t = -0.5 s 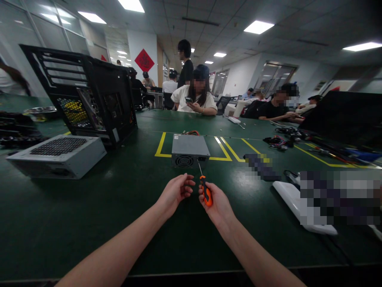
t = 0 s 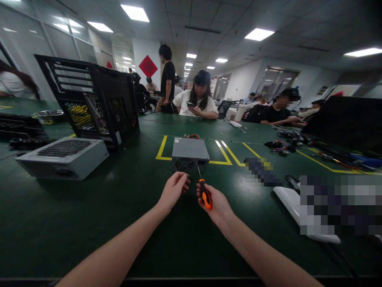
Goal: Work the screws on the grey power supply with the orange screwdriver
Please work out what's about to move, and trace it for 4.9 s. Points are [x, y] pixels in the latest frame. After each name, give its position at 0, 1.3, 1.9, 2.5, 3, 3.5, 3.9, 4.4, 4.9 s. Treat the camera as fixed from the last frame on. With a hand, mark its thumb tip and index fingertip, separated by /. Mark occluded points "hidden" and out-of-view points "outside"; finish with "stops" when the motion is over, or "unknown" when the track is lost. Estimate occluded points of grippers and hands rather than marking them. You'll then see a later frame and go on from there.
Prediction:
left hand: [186, 175]/[189, 177] [182, 177]/[188, 160] [187, 176]/[192, 164] [188, 179]/[191, 171] stops
right hand: [204, 185]/[200, 186] [199, 187]/[198, 190] [201, 187]/[194, 189] [196, 188]/[197, 190] [198, 187]/[197, 191] stops

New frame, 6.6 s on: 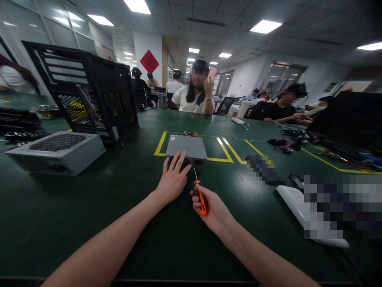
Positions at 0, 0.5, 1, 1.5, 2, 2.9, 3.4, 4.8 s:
left hand: [185, 176]/[192, 165] [185, 177]/[192, 166] [185, 177]/[192, 166] [185, 177]/[192, 167] [185, 177]/[192, 167] [185, 177]/[192, 167] [185, 177]/[192, 167] [183, 175]/[188, 156]

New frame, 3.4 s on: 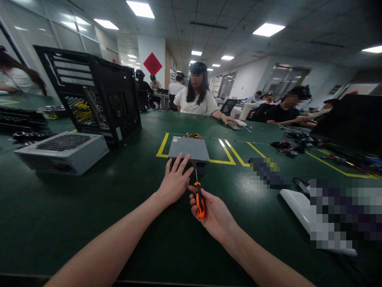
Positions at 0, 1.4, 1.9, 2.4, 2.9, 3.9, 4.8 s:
orange and black screwdriver: [199, 199] [203, 199] [202, 200] [202, 200] [203, 200] [222, 188] [225, 185]
left hand: [187, 179]/[194, 169] [186, 177]/[191, 158] [189, 166]/[189, 160] [191, 165]/[188, 159] [192, 164]/[188, 159] [186, 166]/[187, 162] [192, 179]/[195, 180]
right hand: [200, 189]/[193, 188] [199, 188]/[197, 190] [201, 188]/[197, 189] [203, 187]/[196, 189] [202, 186]/[198, 188] [222, 177]/[218, 177] [225, 172]/[219, 174]

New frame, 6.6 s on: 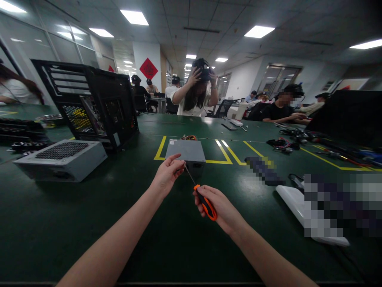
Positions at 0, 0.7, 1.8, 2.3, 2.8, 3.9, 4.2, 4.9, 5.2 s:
orange and black screwdriver: [204, 200] [202, 199] [198, 205] [206, 204] [206, 201] [208, 199] stops
left hand: [184, 161]/[181, 155] [184, 162]/[184, 160] [186, 162]/[187, 168] [185, 170]/[188, 172] [184, 171]/[187, 171] [186, 178]/[190, 174] [186, 178]/[191, 172] [185, 173]/[191, 161] [184, 174]/[191, 161]
right hand: [197, 186]/[195, 194] [193, 190]/[196, 189] [194, 190]/[191, 194] [206, 191]/[201, 192] [206, 188]/[202, 189] [208, 187]/[201, 187] [207, 187]/[206, 189] [210, 188]/[204, 187] [201, 197]/[209, 186]

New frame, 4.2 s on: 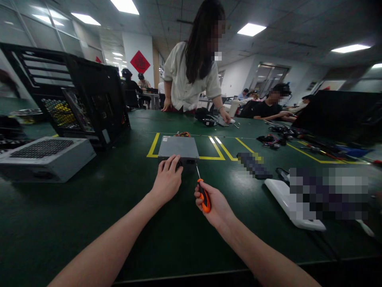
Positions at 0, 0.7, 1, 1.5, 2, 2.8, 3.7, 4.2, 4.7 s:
orange and black screwdriver: [204, 195] [203, 195] [201, 194] [210, 182] [208, 178] [208, 182] [206, 180] [211, 179] [217, 184]
left hand: [179, 175]/[184, 169] [178, 170]/[184, 157] stops
right hand: [200, 182]/[199, 185] [203, 183]/[197, 183] [194, 192]/[202, 182] [205, 186]/[205, 177] [203, 187]/[202, 180] [206, 190]/[207, 184] [209, 190]/[207, 184] [209, 187]/[212, 182] [214, 187]/[219, 186]

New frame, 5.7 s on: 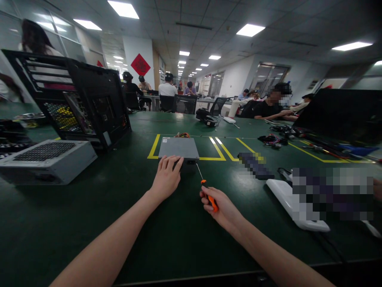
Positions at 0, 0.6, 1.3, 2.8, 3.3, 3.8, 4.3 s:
orange and black screwdriver: [209, 195] [214, 192] [217, 181] [221, 172] [220, 173] [205, 174] [191, 197]
left hand: [179, 172]/[185, 159] [179, 171]/[184, 158] [202, 191]/[206, 190] [190, 176]/[191, 174] [191, 176]/[190, 176] [174, 162]/[173, 161] [175, 161]/[174, 164]
right hand: [203, 186]/[203, 189] [212, 179]/[206, 185] [217, 177]/[216, 173] [219, 170]/[224, 165] [219, 170]/[223, 165] [204, 173]/[207, 172] [185, 191]/[188, 193]

